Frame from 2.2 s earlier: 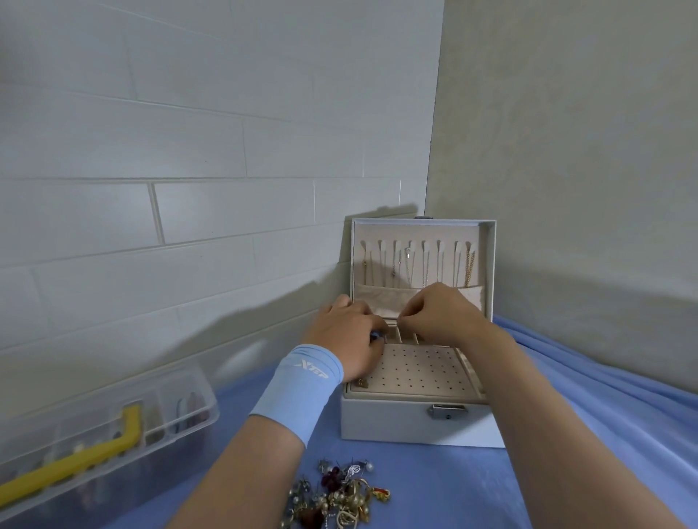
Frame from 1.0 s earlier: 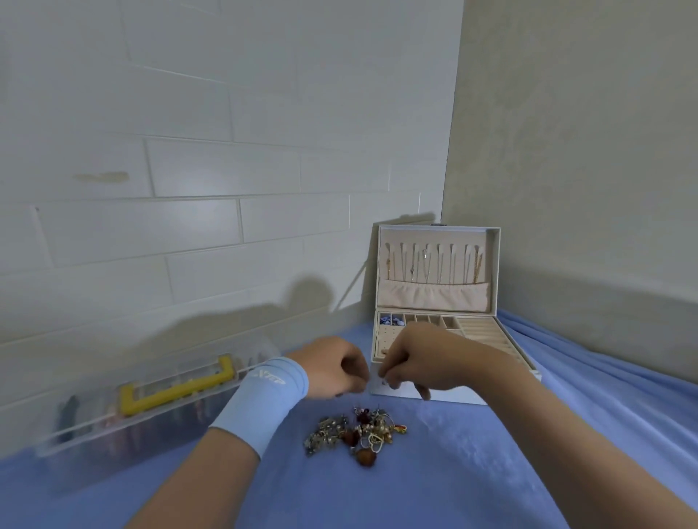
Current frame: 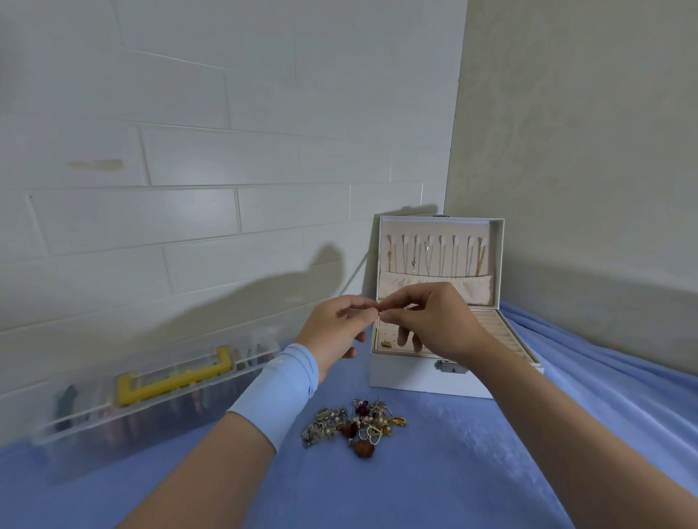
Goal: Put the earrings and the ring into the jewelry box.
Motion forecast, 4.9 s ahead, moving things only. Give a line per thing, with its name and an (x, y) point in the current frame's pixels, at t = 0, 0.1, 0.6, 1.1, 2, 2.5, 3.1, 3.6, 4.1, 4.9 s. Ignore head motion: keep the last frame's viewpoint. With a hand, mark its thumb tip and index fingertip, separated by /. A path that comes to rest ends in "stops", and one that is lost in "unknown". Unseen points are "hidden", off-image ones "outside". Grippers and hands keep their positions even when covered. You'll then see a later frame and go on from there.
red flower pearl earring: (362, 409) (362, 409) (362, 409) (363, 407) (365, 351) (367, 289) (383, 311) (383, 331) hidden hidden
red flower pearl earring: hidden hidden hidden hidden (365, 410) (365, 410) (365, 410) (365, 410) (365, 410) (362, 381)
left hand: (371, 310)/(380, 307) (370, 309)/(379, 302) (370, 302)/(376, 305) (376, 397)/(379, 391) (363, 337)/(369, 351) (364, 279)/(367, 283) (377, 310)/(383, 317) (380, 329)/(383, 324) (362, 351)/(363, 350) (354, 374)/(363, 368)
right hand: (382, 314)/(381, 313) (384, 312)/(381, 312) (375, 305)/(377, 303) (396, 313)/(393, 313) (385, 312)/(387, 322) (371, 298)/(369, 285) (389, 316)/(387, 314) (387, 330)/(380, 331) (369, 344)/(366, 346) (368, 378)/(366, 382)

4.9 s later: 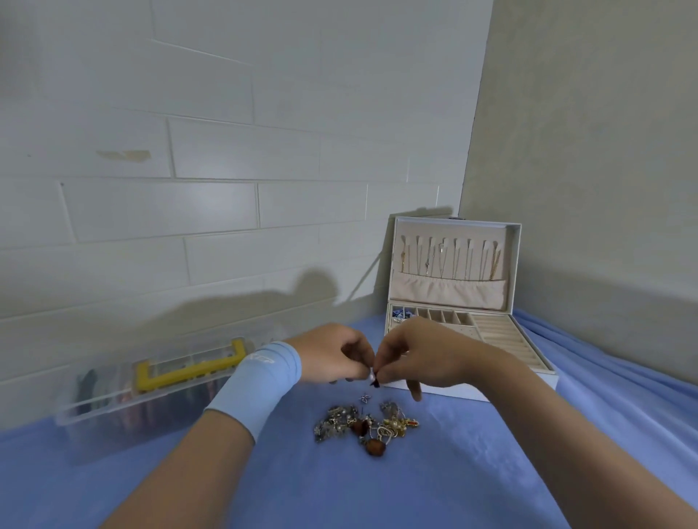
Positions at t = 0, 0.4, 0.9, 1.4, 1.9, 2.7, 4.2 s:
red flower pearl earring: (374, 380) (383, 318) (407, 286) (398, 291) (408, 327) (403, 333) (406, 333)
left hand: (367, 372)/(376, 367) (376, 321)/(382, 321) (401, 284)/(407, 293) (403, 294)/(402, 295) (402, 328)/(404, 327) (390, 327)/(402, 330) (371, 399)/(372, 392)
right hand: (380, 377)/(379, 381) (389, 322)/(389, 321) (409, 291)/(406, 287) (403, 290)/(405, 293) (413, 326)/(410, 325) (410, 329)/(406, 329) (395, 393)/(383, 399)

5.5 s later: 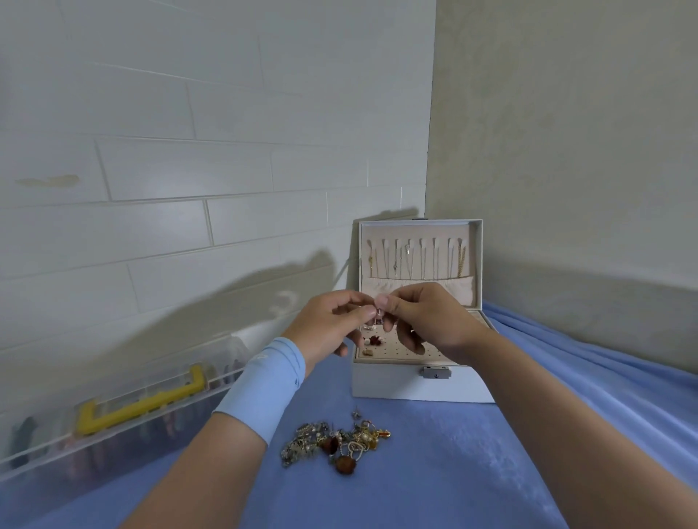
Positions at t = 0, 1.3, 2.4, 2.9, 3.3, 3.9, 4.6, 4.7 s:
silver earring: (378, 312) hidden hidden (401, 339) stops
small silver stud earring: (357, 414) (357, 414) (357, 414) (357, 414) (357, 414) (340, 408) (366, 315) (375, 305)
left hand: (371, 309)/(378, 310) (373, 301)/(373, 306) (397, 337)/(400, 341) (395, 339)/(398, 341) (389, 333)/(392, 330) (337, 405)/(339, 403) (363, 309)/(367, 314) (372, 296)/(373, 305)
right hand: (376, 295)/(382, 322) (395, 335)/(395, 339) (411, 323)/(411, 322) (407, 330)/(403, 333) (422, 319)/(403, 330) (356, 414)/(344, 412) (370, 318)/(371, 308) (375, 313)/(375, 301)

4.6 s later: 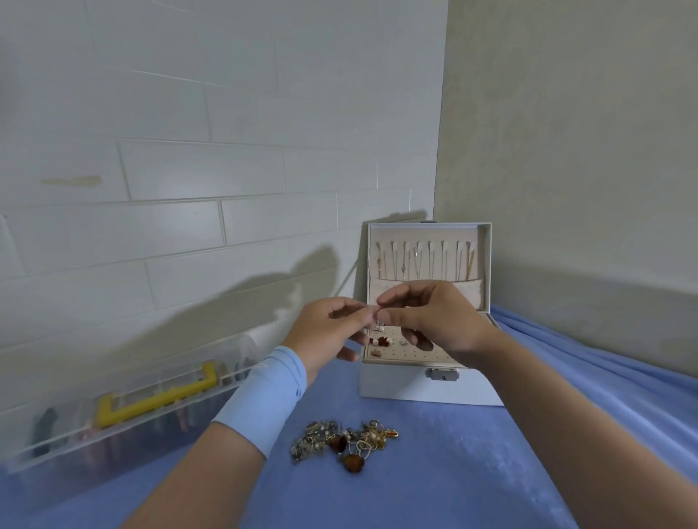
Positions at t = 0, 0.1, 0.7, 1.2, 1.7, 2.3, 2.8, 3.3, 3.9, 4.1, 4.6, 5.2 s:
small silver stud earring: (376, 315) (385, 306) (403, 295) (406, 313) (410, 344) (415, 350) stops
gold looped ring: (378, 435) (378, 435) (378, 435) (378, 435) (378, 435) (378, 435) (378, 435) (375, 387) (365, 364) (367, 352) (371, 382) (365, 476)
gold ring with amber stone: (392, 434) (392, 434) (392, 434) (392, 434) (392, 434) (392, 434) (392, 434) (385, 398) (363, 380) (368, 366) hidden hidden
left hand: (372, 310)/(376, 315) (382, 297)/(382, 306) (398, 294)/(403, 296) (400, 315)/(404, 320) (400, 340)/(410, 342) (397, 334)/(404, 329) (346, 401)/(355, 401) (370, 390)/(367, 388) (362, 360)/(365, 363) (363, 362)/(369, 356) (361, 365)/(367, 373) (355, 447)/(357, 437)
right hand: (379, 318)/(381, 310) (385, 314)/(385, 303) (407, 293)/(405, 288) (412, 314)/(408, 312) (417, 341)/(413, 340) (416, 328)/(413, 333) (379, 418)/(362, 412) (378, 376)/(365, 374) (369, 368)/(362, 355) (375, 351)/(366, 344) (375, 367)/(369, 368) (362, 478)/(368, 460)

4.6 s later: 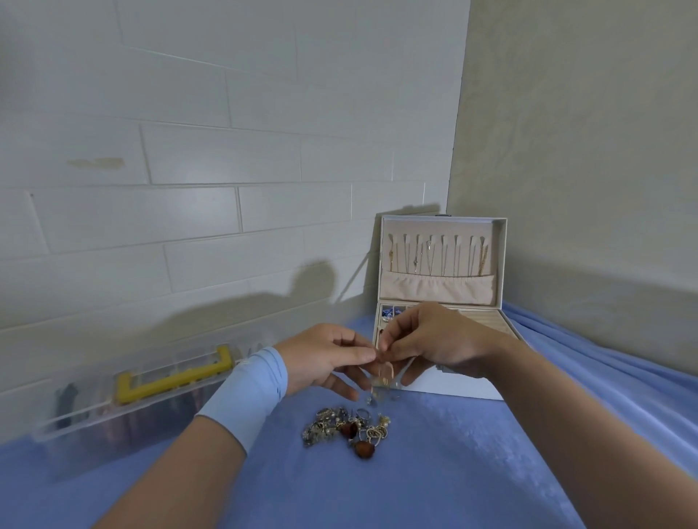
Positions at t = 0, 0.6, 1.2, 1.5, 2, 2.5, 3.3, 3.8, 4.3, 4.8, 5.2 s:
gold looped ring: (384, 371) (376, 462) (385, 372) (388, 365) (380, 348) (376, 335) (376, 324) (378, 324) (384, 322) (379, 315) (396, 313)
gold ring with amber stone: hidden hidden (381, 373) (382, 366) (376, 346) (371, 329) (367, 322) (370, 320) (373, 320) (368, 314) (368, 308)
left hand: (373, 354)/(379, 362) (365, 434)/(368, 424) (376, 375)/(377, 363) (378, 363)/(378, 360) (371, 345)/(378, 338) (364, 336)/(371, 327) (357, 330)/(371, 320) (362, 329)/(372, 317) (369, 329)/(374, 321) (357, 317)/(367, 312) (362, 312)/(370, 312)
right hand: (387, 357)/(382, 358) (372, 464)/(378, 447) (393, 382)/(384, 368) (390, 378)/(386, 362) (381, 356)/(377, 361) (382, 360)/(373, 336) (381, 343)/(376, 325) (389, 340)/(377, 323) (386, 333)/(375, 319) (378, 325)/(372, 327) (395, 322)/(392, 313)

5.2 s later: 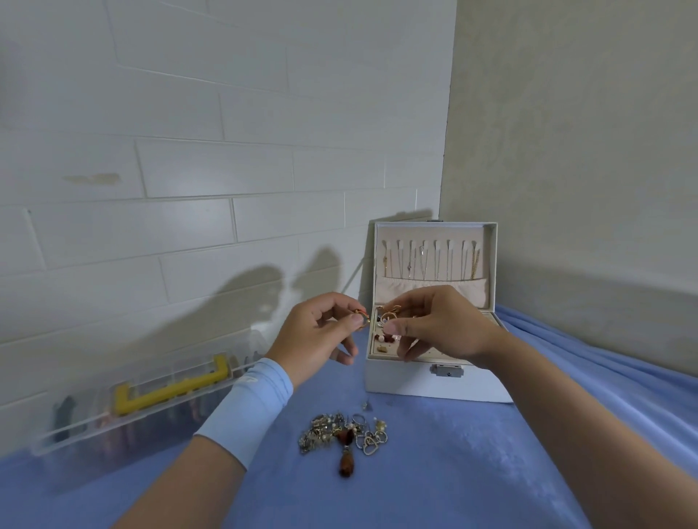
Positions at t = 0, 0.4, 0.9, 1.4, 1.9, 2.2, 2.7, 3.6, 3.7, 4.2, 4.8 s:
gold looped ring: (389, 319) (430, 299) (488, 312) (479, 334) (483, 336) (492, 339) stops
gold ring with amber stone: (361, 314) (411, 291) (471, 305) (475, 308) (479, 311) (482, 313) (483, 310) (489, 343) (488, 346) (492, 350) (497, 350)
left hand: (355, 319)/(364, 319) (407, 295)/(410, 293) (467, 305)/(473, 307) (472, 329)/(481, 331) (477, 331)/(486, 333) (479, 310)/(479, 309) (476, 302)/(481, 306) (484, 343)/(485, 342) (483, 345)/(484, 343) (488, 350)/(489, 350) (492, 335)/(483, 339)
right hand: (388, 327)/(385, 318) (421, 314)/(419, 299) (483, 310)/(479, 308) (480, 336)/(483, 335) (484, 337)/(483, 337) (486, 316)/(479, 317) (487, 314)/(488, 301) (494, 349)/(496, 342) (493, 351)/(492, 342) (496, 348)/(491, 348) (487, 330)/(482, 331)

